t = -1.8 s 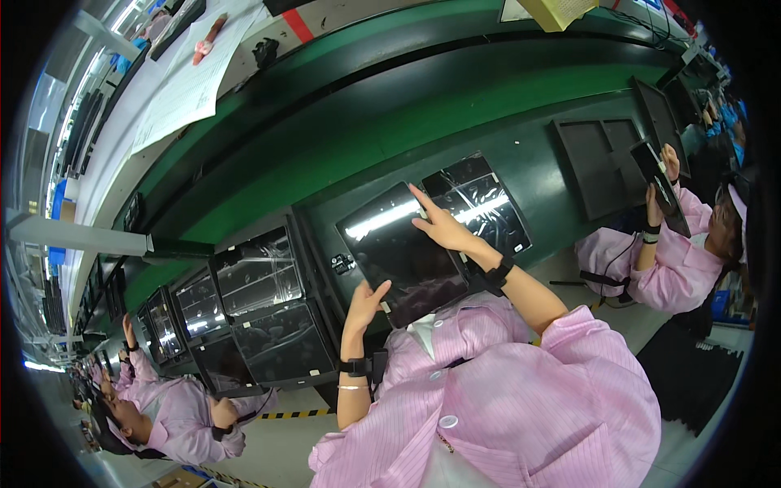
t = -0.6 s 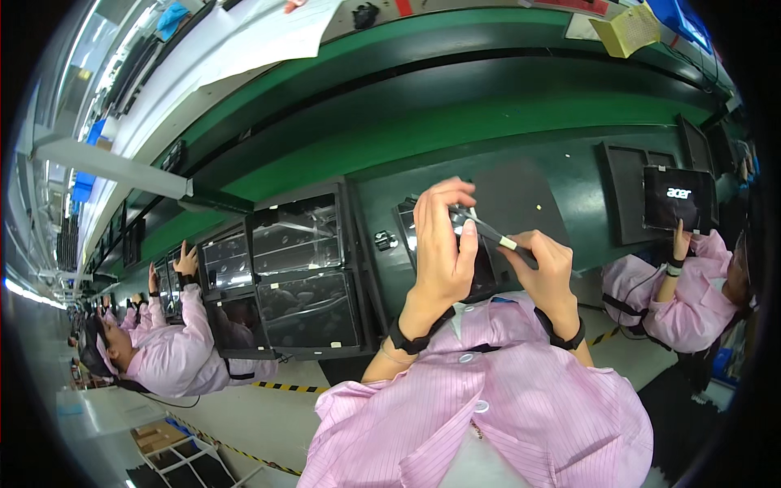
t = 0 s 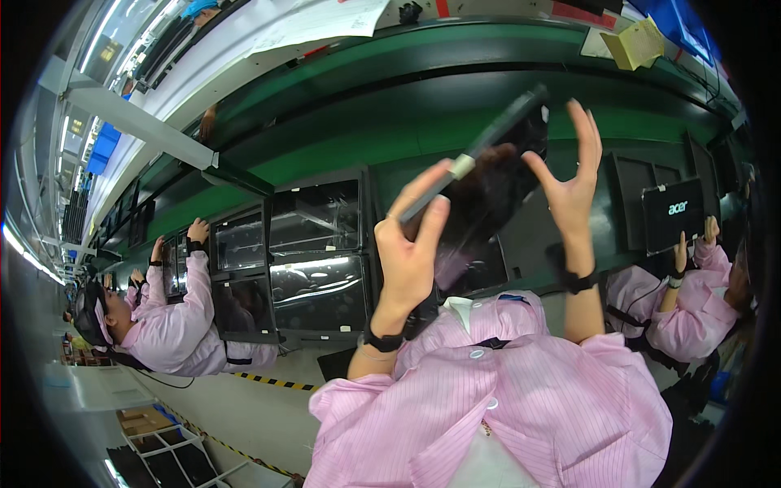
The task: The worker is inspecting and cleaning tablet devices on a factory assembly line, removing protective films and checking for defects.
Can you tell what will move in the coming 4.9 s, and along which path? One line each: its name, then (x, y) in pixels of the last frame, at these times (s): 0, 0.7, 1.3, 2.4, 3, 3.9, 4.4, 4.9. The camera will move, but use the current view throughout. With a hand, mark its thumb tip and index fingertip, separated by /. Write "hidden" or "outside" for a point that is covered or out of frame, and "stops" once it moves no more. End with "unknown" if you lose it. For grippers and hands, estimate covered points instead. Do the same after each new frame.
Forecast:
film-wrapped gray tablet: (482, 195) (483, 199) (488, 202) (471, 257) (544, 268) (565, 242) (573, 245) (589, 282)
left hand: (444, 202)/(442, 170) (446, 273)/(429, 213) (412, 285)/(443, 231) (350, 191)/(384, 212) (454, 232)/(460, 260) (407, 186)/(426, 221) (428, 178)/(447, 212) (450, 355)/(450, 340)
right hand: (531, 157)/(567, 113) (517, 163)/(509, 161) (524, 164)/(511, 157) (553, 213)/(548, 172) (538, 152)/(534, 219) (534, 126)/(548, 171) (553, 125)/(562, 169) (594, 144)/(585, 196)

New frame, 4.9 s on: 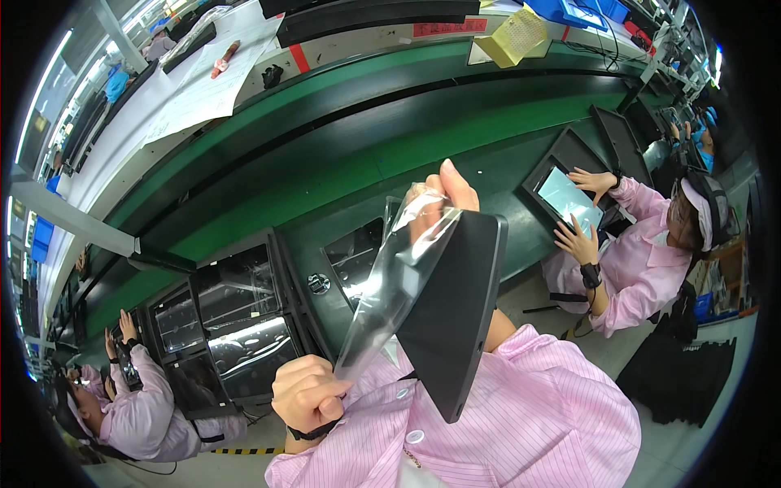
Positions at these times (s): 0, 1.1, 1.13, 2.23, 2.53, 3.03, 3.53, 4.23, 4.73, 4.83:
film-wrapped gray tablet: (449, 305) (437, 291) (439, 290) (433, 279) (437, 279) (453, 284) (404, 284) (380, 326) (386, 339) (377, 350)
left hand: (335, 395)/(344, 381) (290, 272)/(320, 290) (291, 274)/(322, 291) (292, 316)/(322, 328) (335, 335)/(353, 338) (355, 397)/(366, 375) (415, 381)/(408, 373) (343, 247)/(355, 279) (308, 256)/(320, 229) (312, 267)/(356, 248)
right hand: (445, 165)/(443, 219) (410, 172)/(432, 211) (407, 173)/(429, 211) (359, 192)/(388, 219) (375, 194)/(409, 226) (363, 185)/(395, 227) (389, 177)/(387, 218) (354, 209)/(366, 254) (355, 235)/(347, 273) (351, 248)/(336, 274)

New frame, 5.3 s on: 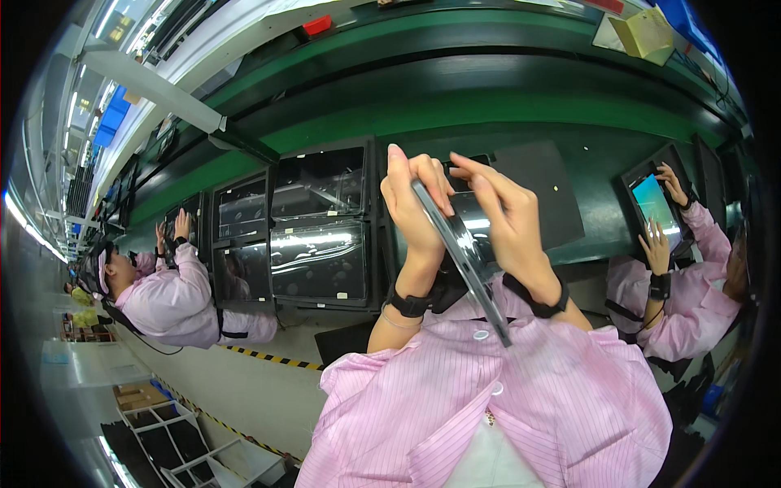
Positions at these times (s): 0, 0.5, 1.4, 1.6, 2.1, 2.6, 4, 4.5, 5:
film-wrapped gray tablet: (464, 262) (459, 257) (456, 247) (450, 245) (456, 248) (455, 227) (418, 224) (371, 202) (410, 233)
left hand: (383, 150)/(434, 203) (387, 141)/(432, 199) (393, 138)/(433, 191) (387, 137)/(426, 188) (396, 143)/(435, 197) (387, 88)/(435, 162) (325, 77)/(382, 148) (236, 98)/(320, 139) (315, 115)/(374, 170)
right hand: (480, 181)/(465, 172) (467, 275)/(483, 266) (466, 208)/(479, 250) (465, 213)/(475, 250) (448, 229)/(464, 248) (457, 238)/(496, 246) (422, 150)/(450, 211) (426, 216)/(440, 220) (411, 226)/(438, 239)

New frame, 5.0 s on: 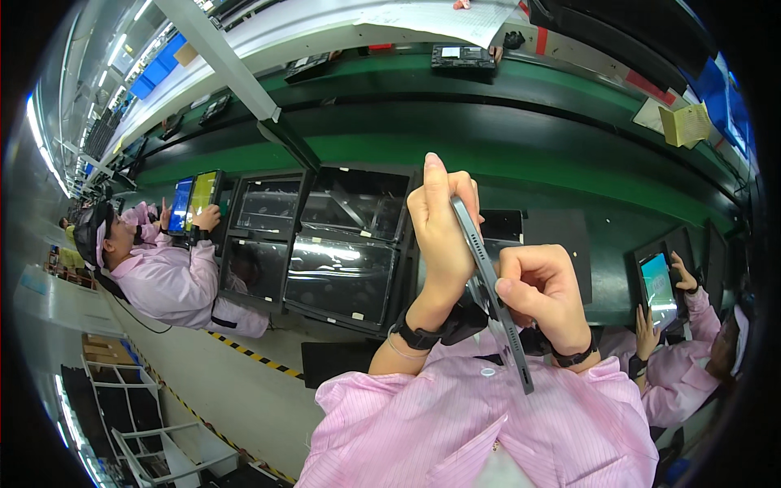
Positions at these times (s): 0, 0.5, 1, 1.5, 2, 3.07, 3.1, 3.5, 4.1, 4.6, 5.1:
film-wrapped gray tablet: (494, 295) (507, 319) (508, 318) (510, 313) (513, 311) (520, 322) (518, 321) (510, 316) (511, 316) (509, 314) (505, 309)
left hand: (426, 157)/(466, 226) (452, 177)/(491, 258) (466, 187)/(495, 256) (473, 187)/(499, 253) (477, 188)/(501, 252) (491, 198)/(509, 267) (490, 198)/(508, 267) (487, 196)/(504, 262) (489, 198)/(505, 264) (488, 194)/(504, 258) (480, 191)/(497, 252)
right hand: (497, 289)/(515, 304) (509, 333)/(536, 345) (508, 317)/(528, 334) (518, 309)/(531, 331) (508, 336)/(544, 336) (517, 298)/(536, 319) (517, 295)/(535, 317) (511, 307)/(527, 327) (510, 303)/(529, 322) (507, 318)/(529, 330) (505, 296)/(521, 312)

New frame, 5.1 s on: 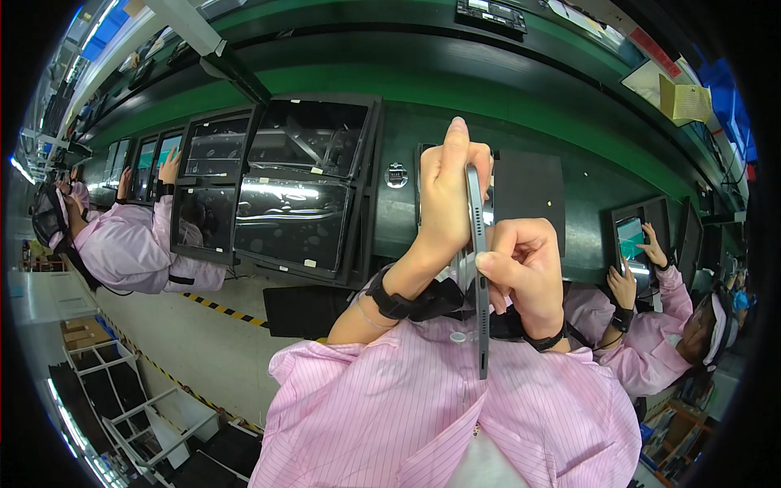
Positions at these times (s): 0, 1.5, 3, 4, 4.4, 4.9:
film-wrapped gray tablet: (480, 271) (481, 278) (567, 244) (568, 227) (459, 212) (434, 245)
left hand: (454, 118)/(471, 196) (436, 109)/(465, 197) (524, 251)/(520, 264) (485, 175)/(477, 215) (451, 182)/(470, 213) (473, 178)/(503, 114)
right hand: (481, 255)/(500, 276) (487, 300)/(477, 272) (492, 145)/(485, 195) (492, 147)/(484, 196) (471, 158)/(453, 189) (453, 172)/(433, 194)

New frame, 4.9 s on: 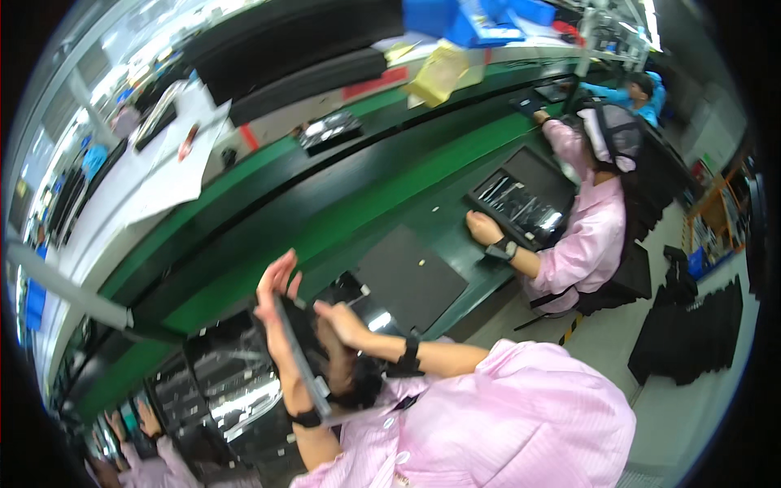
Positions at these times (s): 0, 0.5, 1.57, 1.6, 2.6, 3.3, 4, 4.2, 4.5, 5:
film-wrapped gray tablet: (325, 360) (371, 366) (363, 361) (365, 360) (368, 363) (374, 358) (368, 356) (365, 357) (364, 355) (362, 362)
left hand: (255, 314)/(274, 257) (281, 321)/(315, 255) (279, 286)/(282, 285) (280, 286)/(282, 283) (331, 341)/(315, 290) (343, 347)/(318, 286) (309, 317)/(314, 288) (311, 324)/(308, 287) (332, 343)/(305, 279) (321, 336)/(298, 281)
right hand: (318, 302)/(321, 326) (327, 285)/(323, 317) (321, 292)/(310, 310) (320, 291)/(309, 309) (319, 297)/(310, 318) (321, 293)/(317, 316) (320, 289)/(316, 316) (318, 290)/(315, 319) (319, 289)/(311, 315) (318, 285)/(315, 310)

